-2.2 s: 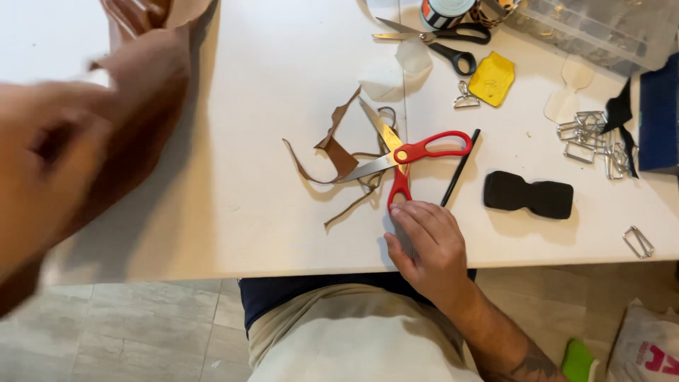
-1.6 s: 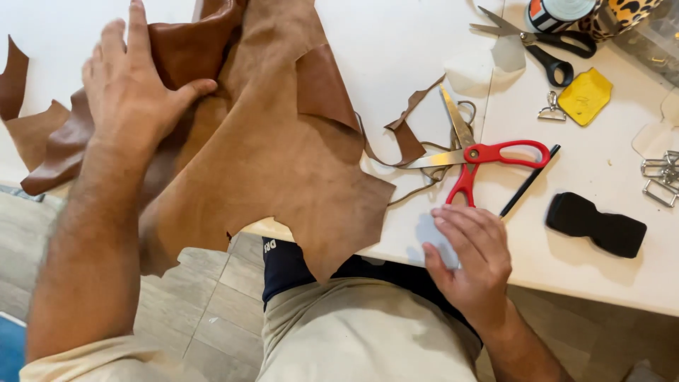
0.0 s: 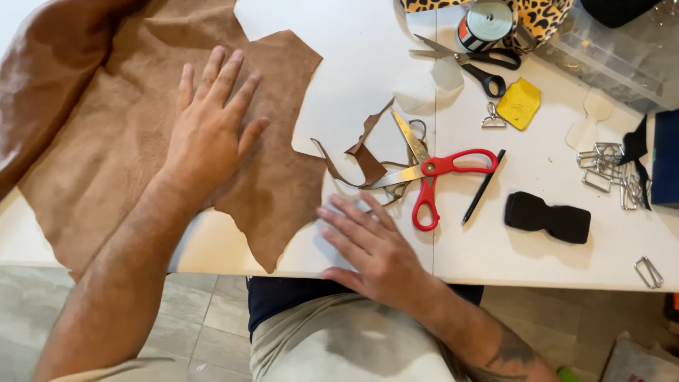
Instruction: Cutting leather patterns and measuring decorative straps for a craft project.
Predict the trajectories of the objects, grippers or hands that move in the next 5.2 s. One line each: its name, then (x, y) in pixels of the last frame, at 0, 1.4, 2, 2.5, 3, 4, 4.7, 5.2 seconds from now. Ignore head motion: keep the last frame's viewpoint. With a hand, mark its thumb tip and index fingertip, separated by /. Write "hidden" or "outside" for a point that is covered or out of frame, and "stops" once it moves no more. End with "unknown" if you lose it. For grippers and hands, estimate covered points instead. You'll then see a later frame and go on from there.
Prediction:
brown leather hide: (149, 122) (110, 72) (110, 72) (110, 72) (110, 72) (150, 71) (158, 75) (153, 48)
small translucent plastic template: (342, 212) hidden hidden hidden hidden hidden (131, 281) (153, 269)
left hand: (267, 121)/(254, 75) (224, 155)/(222, 123) (239, 211)/(174, 79) (156, 335)/(111, 230) (160, 352)/(216, 255) outside outside outside

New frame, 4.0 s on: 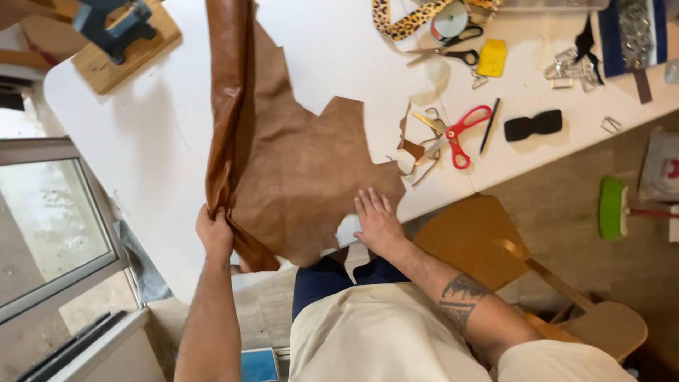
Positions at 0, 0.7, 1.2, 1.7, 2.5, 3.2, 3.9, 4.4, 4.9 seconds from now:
brown leather hide: (286, 159) (293, 162) (288, 154) (291, 157) (286, 162) (275, 174) (279, 150) (255, 130) (258, 138)
small translucent plastic template: hidden (353, 229) (355, 225) (356, 224) (352, 235) (346, 240) (346, 232) (418, 177) (454, 187)
left hand: (221, 209)/(220, 201) (231, 130)/(226, 98) (242, 190)/(211, 167) (207, 175)/(186, 156) (208, 113)/(195, 94) (172, 201)/(165, 196) (229, 76)/(224, 69) (290, 150)/(266, 117) (322, 172)/(304, 139)
right hand: (356, 237)/(357, 200) (353, 234)/(366, 206) (354, 227)/(368, 204) (355, 226)/(368, 203) (351, 238)/(362, 214) (350, 243)/(366, 217) (350, 248)/(364, 215) (418, 187)/(429, 162) (445, 204)/(456, 186)

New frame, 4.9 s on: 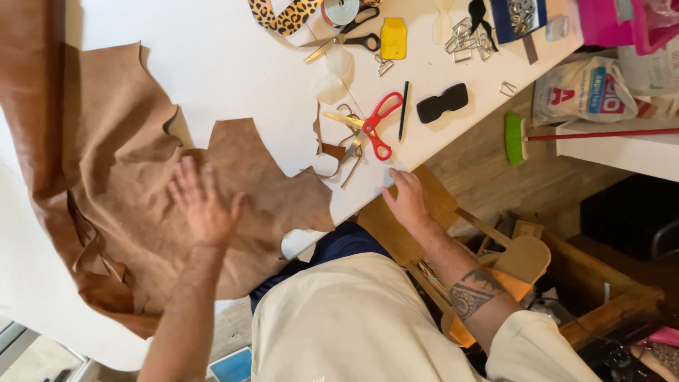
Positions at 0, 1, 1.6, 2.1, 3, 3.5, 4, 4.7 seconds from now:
thin brown leather scrap: (331, 150) (319, 169) (309, 166) (397, 73) (442, 17) stops
black bow-shaped leather piece: (442, 103) (442, 103) (442, 103) (442, 103) (437, 117) (448, 109) (378, 189) (384, 136)
small translucent plastic template: (387, 179) (335, 160) (312, 163) (396, 76) (447, 3) stops
left hand: (246, 193)/(211, 165) (308, 175)/(321, 163) (276, 190)/(279, 176) (322, 195)/(317, 165) (291, 235)/(287, 215) (291, 241)/(286, 222) (343, 221)/(330, 190) (380, 146)/(375, 134)
right hand: (383, 190)/(389, 169) (328, 171)/(327, 163) (305, 175)/(311, 171) (397, 89)/(399, 88) (420, 125)/(454, 100) (434, 115)/(457, 106) (369, 192)/(390, 190) (381, 151)/(386, 123)

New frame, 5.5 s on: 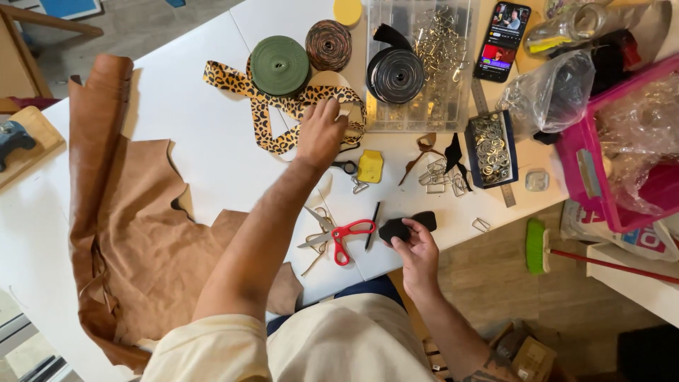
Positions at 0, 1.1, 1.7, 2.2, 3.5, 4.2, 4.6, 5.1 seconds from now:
black bow-shaped leather piece: (395, 230) (271, 307) (264, 313) (263, 315) (264, 311) (264, 311) (265, 310) (268, 298)
leopard print strap: (292, 106) (189, 295) (193, 295) (189, 299) (190, 302) (191, 301) (196, 297) (208, 282)
left hand: (345, 121)/(342, 125) (242, 313)/(243, 308) (245, 308)/(247, 305) (245, 311)/(246, 307) (252, 312)/(253, 295) (254, 311)/(254, 298) (261, 308)/(258, 301) (259, 294)/(259, 290)
right hand: (392, 238)/(403, 219) (274, 310)/(280, 286) (278, 310)/(281, 285) (275, 308)/(279, 286) (276, 300)/(286, 282) (273, 300)/(284, 284) (274, 300)/(283, 286) (288, 290)/(294, 280)

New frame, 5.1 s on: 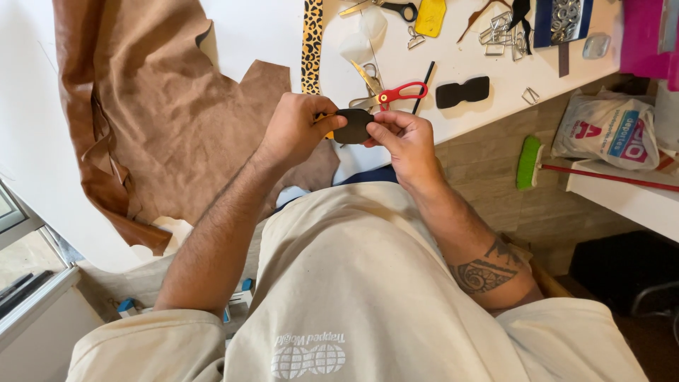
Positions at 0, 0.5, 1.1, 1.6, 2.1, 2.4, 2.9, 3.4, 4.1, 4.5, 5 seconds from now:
black bow-shaped leather piece: (352, 125) (354, 125) (358, 132) (345, 137) (334, 156) stops
leopard print strap: (312, 55) (310, 54) (310, 53) (303, 70) (304, 79) (301, 82) stops
left hand: (340, 121)/(337, 118) (340, 121)/(339, 119) (355, 134)/(349, 108) (335, 143)/(337, 144) (326, 153)/(321, 152) (322, 157)/(317, 156) (318, 152)/(318, 145) (327, 154)/(322, 144) (319, 153)/(318, 152) (320, 152)/(320, 153) (320, 148)/(329, 148)
right hand: (368, 126)/(373, 117) (369, 124)/(372, 116) (356, 128)/(358, 119) (352, 135)/(354, 127) (339, 146)/(342, 140) (335, 147)/(336, 146) (334, 145)/(336, 146) (333, 145)/(335, 146) (335, 146)/(337, 142) stops

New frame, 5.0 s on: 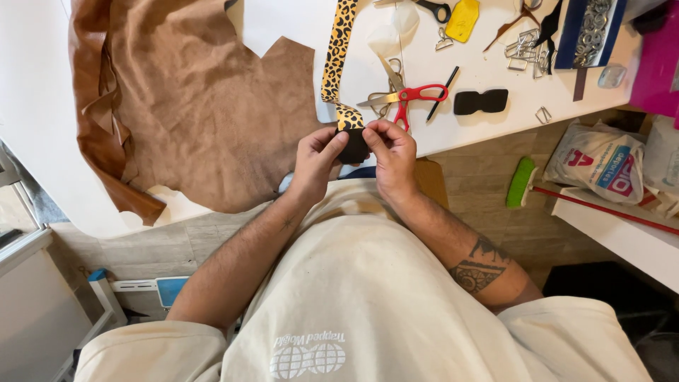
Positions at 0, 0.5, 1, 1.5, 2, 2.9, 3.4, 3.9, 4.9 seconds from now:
black bow-shaped leather piece: (353, 146) (351, 146) (352, 145) (350, 146) (348, 148) (267, 215) (247, 204) (286, 161) (252, 166)
leopard print strap: (335, 62) (336, 61) (336, 61) (336, 62) (336, 63) (320, 96) (295, 68) (355, 42) (332, 45)
wooden ruler: hidden hidden hidden hidden hidden hidden (656, 271) (656, 271) (629, 170)
left hand: (346, 131)/(354, 133) (346, 130)/(355, 133) (348, 126)/(357, 146) (349, 127)/(357, 145) (350, 131)/(355, 151) (266, 211)/(275, 219) (247, 197)/(256, 203) (296, 163)/(292, 166) (253, 162)/(258, 171)
right hand: (364, 129)/(366, 129) (366, 129)/(367, 134) (368, 131)/(368, 134) (366, 133)/(367, 134) (366, 134)/(367, 136) outside outside (485, 160)/(494, 154) (631, 158)/(619, 144)

